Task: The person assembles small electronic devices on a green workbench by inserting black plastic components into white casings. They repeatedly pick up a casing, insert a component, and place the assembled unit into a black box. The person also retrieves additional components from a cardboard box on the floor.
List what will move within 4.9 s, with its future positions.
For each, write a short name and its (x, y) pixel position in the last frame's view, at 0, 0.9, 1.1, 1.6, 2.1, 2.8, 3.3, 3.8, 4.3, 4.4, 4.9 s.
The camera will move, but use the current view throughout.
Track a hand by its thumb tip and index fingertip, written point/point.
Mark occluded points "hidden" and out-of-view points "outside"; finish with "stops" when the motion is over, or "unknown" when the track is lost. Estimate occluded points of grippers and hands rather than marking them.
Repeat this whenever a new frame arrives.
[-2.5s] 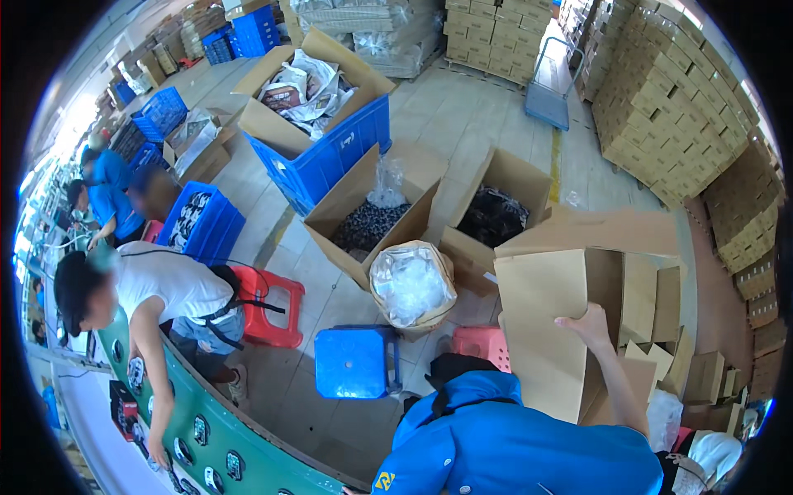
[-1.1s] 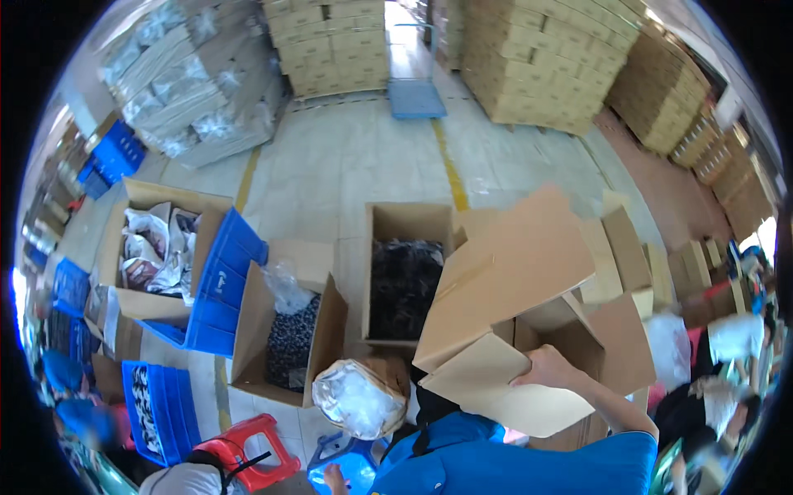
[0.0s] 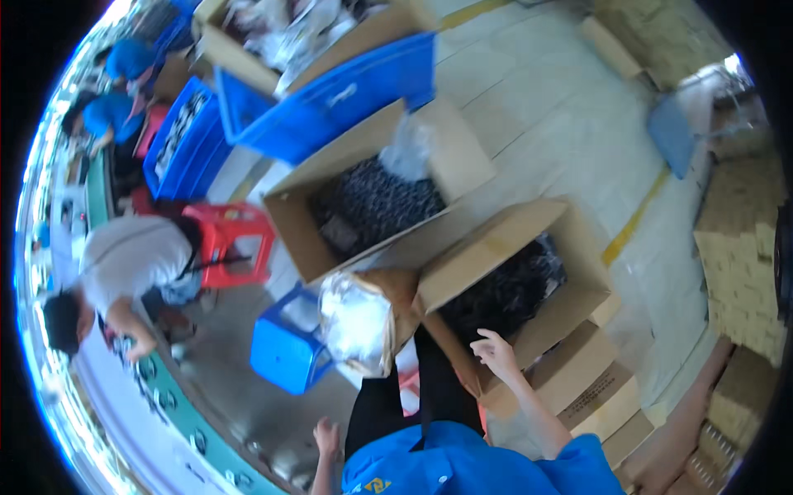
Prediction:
cardboard box of black plastic parts: (508, 295) (508, 295) (508, 295) (502, 295) (488, 335) (273, 396) (269, 393) (274, 383) stops
pink plastic stool: (415, 394) (415, 394) (415, 394) (415, 394) (415, 394) (415, 394) (419, 420) (431, 490) (439, 478) (427, 482) (400, 475)
left hand: (337, 424)/(328, 420) (357, 390)/(355, 383) (440, 364)/(413, 349) (439, 355)/(433, 355) (382, 385)/(381, 388) (225, 443)/(227, 443) (229, 460)/(232, 452) (476, 457)/(466, 460) (479, 447)/(464, 441) (470, 450)/(456, 444) (423, 475)/(421, 474)
right hand: (476, 348)/(478, 332) (534, 364)/(549, 360) (588, 310)/(614, 303) (588, 271)/(593, 265) (647, 319)/(657, 304) (327, 362)/(328, 344) (299, 347)/(292, 324) (262, 400)/(253, 390) (268, 420)/(266, 407) (288, 409)/(270, 401) (305, 403)/(292, 393)

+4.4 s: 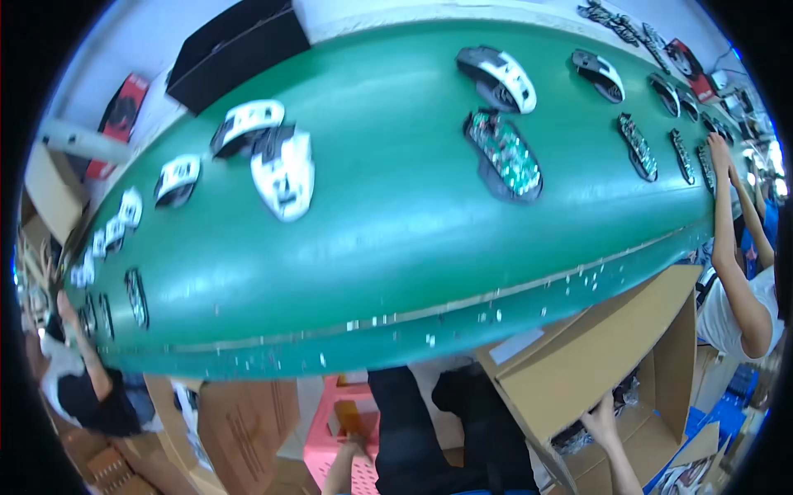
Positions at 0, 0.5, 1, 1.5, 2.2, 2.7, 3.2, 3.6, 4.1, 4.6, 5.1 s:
cardboard box of black plastic parts: (601, 384) (610, 406) (603, 400) (602, 384) (604, 392) (590, 403) (556, 399) stops
pink plastic stool: (343, 433) (356, 404) (372, 367) (390, 323) (390, 323) (390, 323) (390, 323) hidden hidden hidden hidden
bunch of black plastic side panels: hidden hidden hidden hidden hidden (584, 381) (683, 435) (221, 268) (183, 274) stops
white and grey mouse casing: (284, 171) (284, 171) (284, 171) (284, 171) (284, 171) (284, 171) (284, 171) (284, 171) (284, 171) (284, 171) (349, 147)
curved black side panel: hidden hidden hidden hidden hidden hidden hidden hidden (177, 192) (390, 159) (462, 250)
left hand: (365, 456)/(361, 427) (331, 399)/(317, 375) (298, 369)/(286, 352) (301, 324)/(292, 313) (544, 455)/(541, 448) (524, 445)/(530, 435) (168, 358)/(168, 353) (126, 339)/(127, 331) (137, 295)/(139, 285) (346, 194)/(297, 115) (354, 186)/(329, 121)
right hand: (581, 405)/(598, 380) (559, 397)/(572, 378) (556, 394)/(564, 379) (543, 397)/(548, 372) (536, 395)/(541, 374) (574, 386)/(582, 380) (666, 444)/(686, 423) (249, 280)/(251, 222) (181, 220)/(176, 184) (377, 144)/(399, 89) (478, 209)/(467, 183)

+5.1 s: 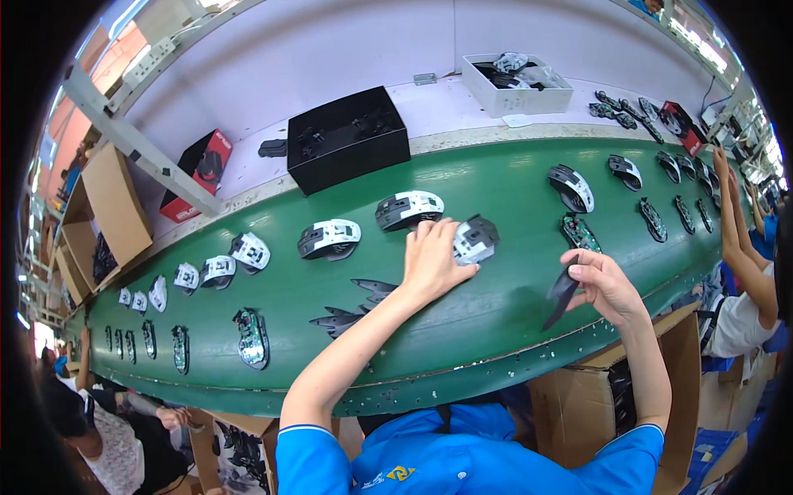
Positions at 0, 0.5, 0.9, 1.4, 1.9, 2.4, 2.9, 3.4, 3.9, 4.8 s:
white and grey mouse casing: (472, 240) (413, 306) (386, 353) (382, 343) (384, 361) (381, 370) (358, 360) (335, 356) (245, 352) (258, 342)
curved black side panel: (561, 295) (457, 337) (423, 379) (412, 380) (420, 385) (407, 401) (379, 388) (363, 382) hidden hidden
small black plastic insert: hidden hidden hidden hidden hidden hidden hidden hidden (351, 129) (362, 222)
left hand: (470, 268)/(454, 220) (417, 345)/(416, 294) (391, 420)/(368, 296) (393, 405)/(351, 291) (392, 414)/(361, 326) (392, 422)/(364, 336) (367, 411)/(353, 333) (339, 401)/(346, 340) (215, 369)/(255, 339) (224, 333)/(275, 325)
right hand: (570, 270)/(559, 260) (491, 309)/(481, 310) (446, 360)/(441, 346) (433, 366)/(429, 346) (428, 383)/(444, 345) (413, 412)/(380, 309) (382, 393)/(363, 303) (370, 400)/(345, 309) (358, 132)/(352, 133) (351, 206)/(356, 214)

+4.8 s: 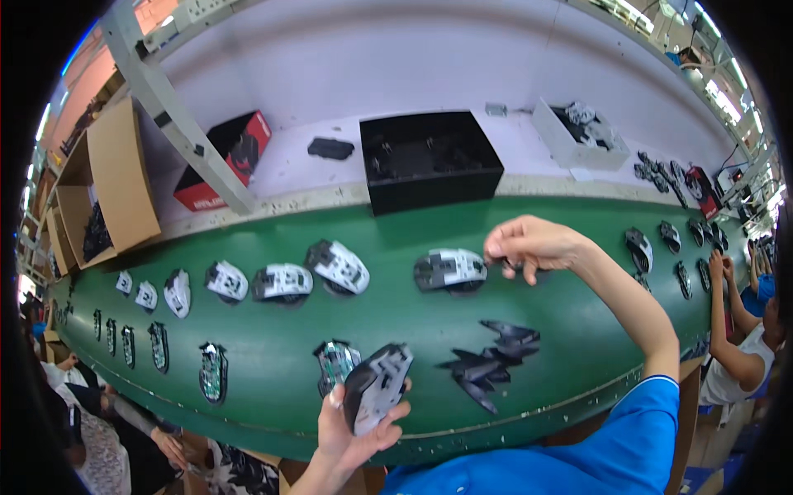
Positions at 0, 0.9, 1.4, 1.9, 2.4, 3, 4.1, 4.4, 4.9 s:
white and grey mouse casing: (377, 387) (460, 435) (476, 460) (474, 456) (473, 449) (463, 440) (417, 422) (405, 427) (416, 428)
small black plastic insert: (498, 261) (529, 388) (489, 476) (477, 445) (478, 428) (462, 424) (422, 397) (409, 402) hidden
left hand: (330, 377)/(394, 365) (430, 410)/(475, 401) (465, 438)/(492, 438) (469, 454)/(483, 412) (466, 430)/(472, 400) (454, 427)/(454, 400) (416, 403)/(410, 376) (396, 409)/(388, 387) (410, 434)/(393, 389)
right hand: (492, 243)/(487, 250) (543, 390)/(535, 376) (509, 476)/(507, 471) (520, 446)/(507, 439) (495, 433)/(492, 394) (473, 435)/(466, 388) (433, 433)/(458, 342) (421, 416)/(441, 349) (428, 414)/(453, 343)

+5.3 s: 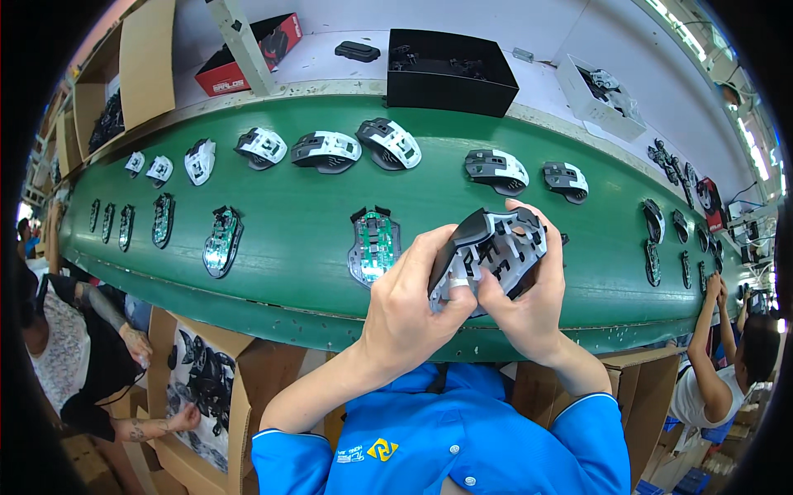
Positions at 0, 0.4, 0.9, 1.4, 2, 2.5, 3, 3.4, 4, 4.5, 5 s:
white and grey mouse casing: (487, 260) (479, 258) (469, 253) (634, 205) (634, 221) stops
white and grey mouse casing: (565, 181) (565, 181) (565, 181) (565, 181) (565, 181) (576, 177) (556, 192) (479, 253) (464, 256) (463, 254) (457, 264)
curved black side panel: hidden hidden hidden hidden (532, 255) (557, 260) (602, 265) (518, 293) (500, 307) (493, 303) (499, 305)
left hand: (460, 279)/(452, 228) (453, 276)/(445, 228) (454, 287)/(431, 213) (538, 206)/(560, 175) (553, 180)/(553, 137) (567, 200)/(558, 164) (554, 234)/(529, 184) (467, 334)/(457, 193) (453, 338)/(431, 197) (458, 336)/(433, 200) (444, 337)/(428, 216)
right hand: (478, 271)/(516, 201) (471, 270)/(508, 206) (460, 269)/(479, 200) (630, 219)/(633, 197) (536, 278)/(533, 259) (575, 284)/(574, 262) (626, 268)/(610, 251) (544, 282)/(532, 268) (525, 297)/(521, 271) (520, 291)/(522, 258) (519, 293)/(535, 263)

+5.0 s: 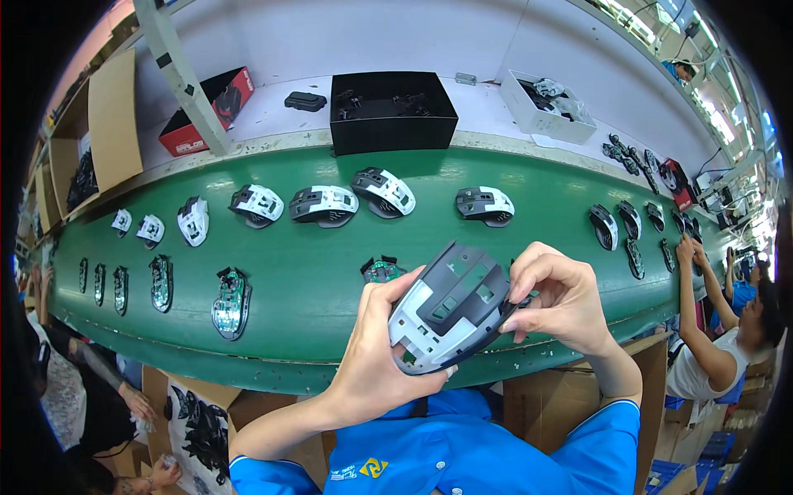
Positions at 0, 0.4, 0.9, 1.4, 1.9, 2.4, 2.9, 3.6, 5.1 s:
white and grey mouse casing: (449, 308) (443, 310) (451, 321) (417, 328) (407, 335) (296, 299) (281, 295) (308, 301) (337, 348)
curved black side panel: (488, 337) (480, 340) (486, 351) (455, 351) (436, 366) hidden hidden hidden hidden
small black plastic insert: hidden hidden hidden hidden hidden hidden (381, 98) (373, 283) (359, 337)
left hand: (446, 369)/(418, 270) (442, 364)/(413, 270) (453, 384)/(429, 282) (428, 383)/(410, 291) (422, 376)/(409, 300) (273, 328)/(327, 288) (248, 308)/(308, 287) (285, 292)/(343, 292) (352, 338)/(350, 311)
right hand: (504, 323)/(513, 297) (498, 327)/(509, 296) (512, 354)/(449, 246) (479, 349)/(431, 257) (448, 375)/(419, 277) (406, 100)/(401, 95) (378, 98)/(387, 95) (373, 266)/(367, 280) (372, 350)/(354, 283)

